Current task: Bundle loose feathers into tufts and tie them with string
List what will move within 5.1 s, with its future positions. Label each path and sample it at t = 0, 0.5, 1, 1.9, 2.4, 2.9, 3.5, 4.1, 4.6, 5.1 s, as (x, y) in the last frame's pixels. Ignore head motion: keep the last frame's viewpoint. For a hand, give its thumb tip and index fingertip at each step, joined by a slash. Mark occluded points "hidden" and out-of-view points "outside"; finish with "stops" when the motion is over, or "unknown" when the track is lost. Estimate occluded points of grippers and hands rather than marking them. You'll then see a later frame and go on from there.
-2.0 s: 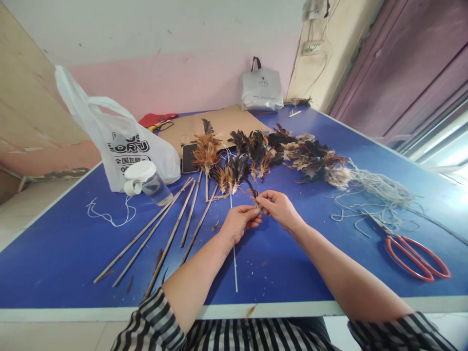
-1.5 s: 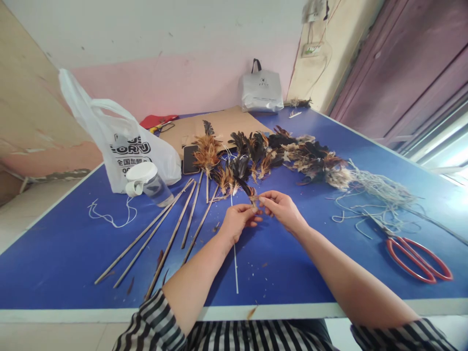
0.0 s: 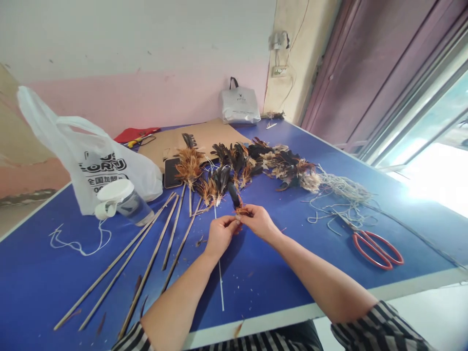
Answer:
small black and brown feather tuft: (236, 200) (234, 200) (235, 200) (237, 201) (236, 201) (234, 201) (223, 198) hidden hidden (226, 193)
large brown, black and cream feather bundle: (301, 176) (296, 171) (307, 161) (308, 172) (308, 172) (304, 169) (270, 173) (232, 199) (228, 199) (242, 202)
green cloth strip: hidden hidden hidden hidden hidden hidden hidden (238, 195) (236, 197) (248, 205)
left hand: (242, 221)/(242, 223) (240, 218)/(240, 221) (240, 218)/(240, 221) (241, 219)/(242, 224) (240, 219)/(241, 222) (240, 218)/(241, 221) (233, 214)/(234, 214) (230, 213)/(231, 211) (232, 214)/(231, 215) (238, 222)/(237, 221)
right hand: (237, 218)/(236, 217) (306, 171)/(304, 169) (310, 172)/(314, 175) (276, 168)/(277, 166) (271, 174)/(271, 172) (311, 181)/(316, 179) (280, 190)/(280, 188) (252, 214)/(244, 206) (245, 223)/(237, 219) (254, 211)/(252, 212)

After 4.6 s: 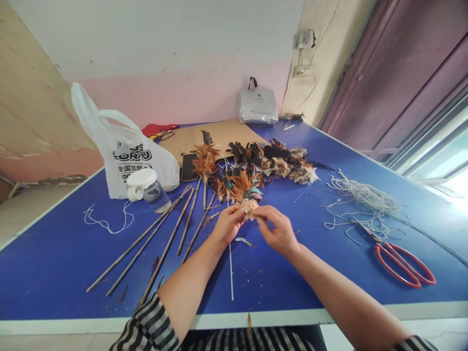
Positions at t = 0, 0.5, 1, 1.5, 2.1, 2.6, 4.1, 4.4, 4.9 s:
small black and brown feather tuft: hidden (242, 188) hidden hidden (232, 188) (243, 190) hidden hidden hidden
large brown, black and cream feather bundle: (244, 194) (258, 199) (254, 213) (255, 208) (254, 196) (261, 202) (258, 202) (260, 203) (253, 197)
green cloth strip: (252, 193) (263, 202) (260, 209) (260, 205) (258, 199) (261, 207) (260, 205) (262, 206) (260, 198)
left hand: (246, 210)/(245, 211) (252, 218)/(251, 218) (246, 211)/(247, 210) (257, 219)/(258, 217) (248, 210)/(247, 209) (255, 218)/(252, 217) (253, 216)/(250, 218) (253, 216)/(252, 219) (247, 218)/(251, 209)
right hand: (260, 219)/(252, 214) (269, 209)/(267, 210) (269, 210)/(268, 211) (270, 208)/(269, 209) (275, 207)/(274, 199) (268, 213)/(265, 212) (267, 212)/(264, 210) (272, 210)/(267, 211) (265, 211)/(262, 209)

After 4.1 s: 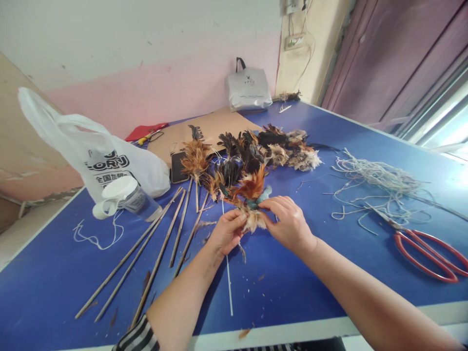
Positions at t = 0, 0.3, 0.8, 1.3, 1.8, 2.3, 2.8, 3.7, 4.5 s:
small black and brown feather tuft: hidden hidden hidden hidden hidden hidden (236, 191) (251, 202) (270, 230)
large brown, black and cream feather bundle: (252, 200) (254, 201) (245, 194) (248, 196) (260, 194) (253, 202) (256, 205) (259, 199) (253, 198)
green cloth strip: (254, 203) (256, 204) (254, 195) (258, 199) (273, 191) (262, 194) (258, 197) (267, 198) (258, 204)
left hand: (247, 218)/(245, 219) (247, 218)/(247, 220) (242, 220)/(245, 208) (241, 222)/(244, 211) (238, 213)/(238, 212) (253, 224)/(252, 225) (249, 225)/(246, 228) (257, 228)/(255, 230) (256, 229)/(260, 225)
right hand: (263, 211)/(259, 209) (268, 208)/(263, 209) (260, 210)/(257, 208) (261, 210)/(260, 209) (274, 204)/(273, 205) (265, 212)/(262, 213) (267, 211)/(264, 211) (265, 216)/(264, 215) (268, 211)/(264, 208)

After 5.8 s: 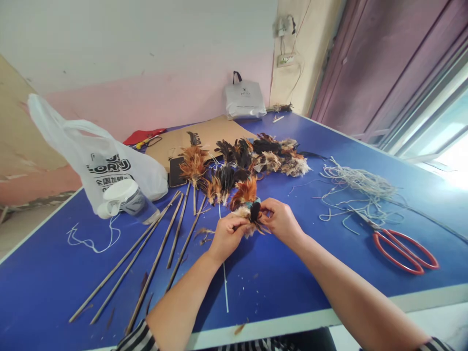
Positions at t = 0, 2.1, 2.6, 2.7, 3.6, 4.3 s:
large brown, black and cream feather bundle: (246, 204) (270, 212) (265, 211) (266, 213) (266, 202) (264, 199)
green cloth strip: (253, 207) hidden (262, 208) (261, 208) (264, 204) (263, 202)
right hand: (258, 213)/(256, 214) (286, 188)/(274, 188) (268, 209)/(268, 212) (267, 209)/(267, 211) (274, 200)/(273, 201) (271, 201)/(269, 198)

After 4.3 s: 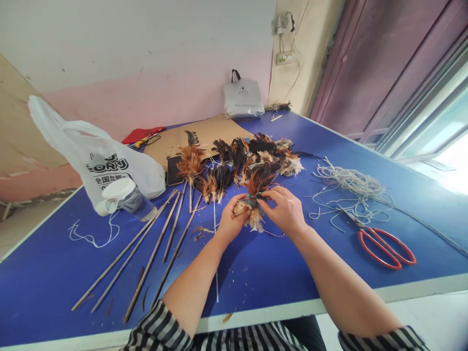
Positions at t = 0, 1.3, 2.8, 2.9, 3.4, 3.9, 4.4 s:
large brown, black and cream feather bundle: (255, 198) (254, 207) (252, 216) (252, 217) (254, 218) (257, 212) (256, 209)
green cloth strip: (254, 201) (253, 210) (252, 217) (253, 218) (252, 218) (258, 213) (255, 209)
left hand: (251, 212)/(247, 197) (250, 208)/(253, 206) (247, 220)/(247, 218) (248, 221)/(247, 218) (252, 216)/(250, 217) (252, 219)/(249, 218) (247, 212)/(246, 212)
right hand: (261, 200)/(260, 197) (262, 208)/(258, 208) (257, 214)/(254, 215) (258, 214)/(254, 215) (260, 213)/(257, 215) (264, 208)/(260, 206) (263, 204)/(262, 203)

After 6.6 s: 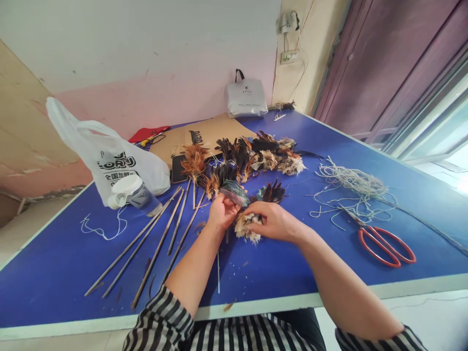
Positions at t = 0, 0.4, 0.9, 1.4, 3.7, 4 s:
large brown, black and cream feather bundle: (255, 214) (266, 199) (265, 196) (258, 191) stops
green cloth strip: (234, 192) (232, 184) (228, 179) (222, 173) (67, 246) (57, 250)
left hand: (227, 189)/(235, 188) (224, 182)/(230, 179) (219, 178)/(221, 176) (211, 169)/(216, 164) (80, 202)/(81, 202) (225, 223)/(227, 224)
right hand: (250, 226)/(245, 217) (250, 222)/(259, 220) (280, 184)/(281, 186) (266, 200)/(261, 192) (275, 193)/(280, 188) (270, 190)/(275, 179)

